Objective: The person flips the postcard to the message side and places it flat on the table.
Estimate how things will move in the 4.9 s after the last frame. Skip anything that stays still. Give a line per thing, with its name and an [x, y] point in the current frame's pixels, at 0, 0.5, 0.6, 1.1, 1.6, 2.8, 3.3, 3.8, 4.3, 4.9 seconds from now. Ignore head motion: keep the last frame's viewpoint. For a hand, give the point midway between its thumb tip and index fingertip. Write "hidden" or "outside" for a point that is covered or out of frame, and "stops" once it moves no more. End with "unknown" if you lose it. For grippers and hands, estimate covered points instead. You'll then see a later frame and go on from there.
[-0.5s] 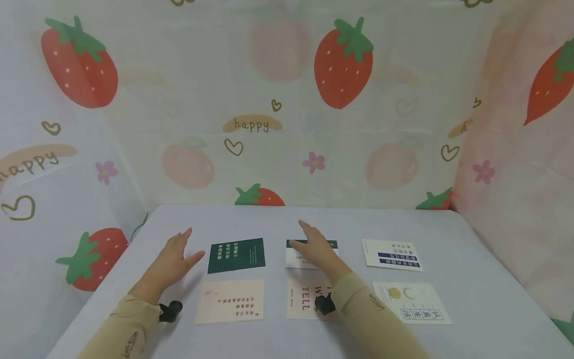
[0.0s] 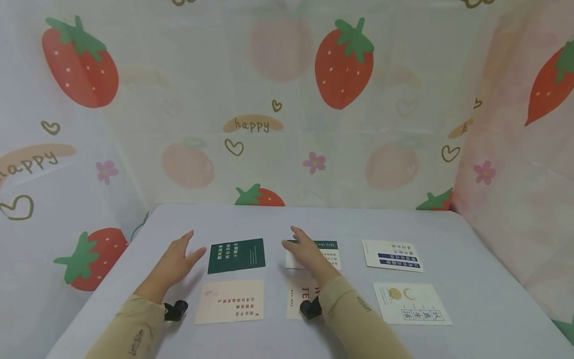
dark green postcard with white back: [237, 255] [237, 255] [237, 255] [237, 255] [237, 255] [237, 255] [236, 252] [238, 249] [243, 246] [243, 244]
left hand: [203, 235] [202, 235] [202, 236] [207, 238] [211, 242] [211, 251] [211, 250] [213, 250] [217, 248] [217, 245]
right hand: [283, 229] [273, 232] [272, 233] [268, 237] [264, 240] [265, 241] [264, 242] [265, 242] [267, 241] [269, 237]

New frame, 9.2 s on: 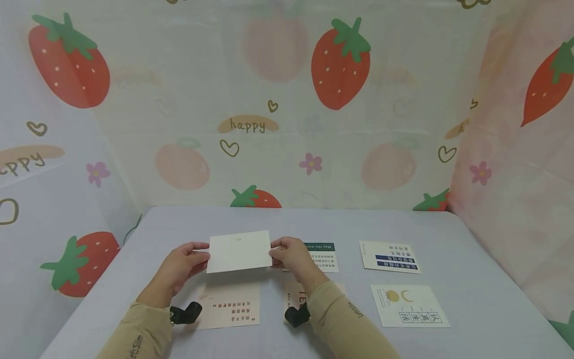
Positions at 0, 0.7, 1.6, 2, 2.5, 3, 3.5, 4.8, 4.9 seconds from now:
dark green postcard with white back: [239, 251] [237, 251] [232, 249] [232, 251] [233, 254] [233, 257] stops
left hand: [212, 244] [211, 249] [206, 249] [206, 251] [207, 254] [208, 256] [207, 255] [213, 251] [216, 250]
right hand: [267, 245] [266, 246] [259, 249] [258, 253] [258, 255] [259, 259] [259, 260] [265, 250] [268, 248]

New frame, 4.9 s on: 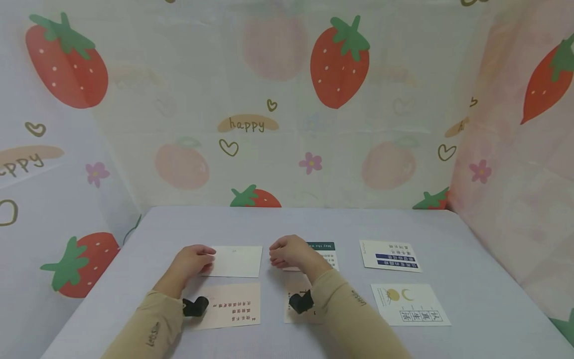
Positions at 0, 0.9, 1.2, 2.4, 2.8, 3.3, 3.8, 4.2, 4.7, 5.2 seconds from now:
white postcard with green stripe: [324, 254] [324, 254] [324, 254] [324, 254] [324, 254] [324, 254] [309, 254] stops
left hand: [216, 250] [238, 244] [247, 242] [272, 246] [275, 250] [278, 250] stops
right hand: [268, 247] [307, 240] [318, 240] [333, 245] stops

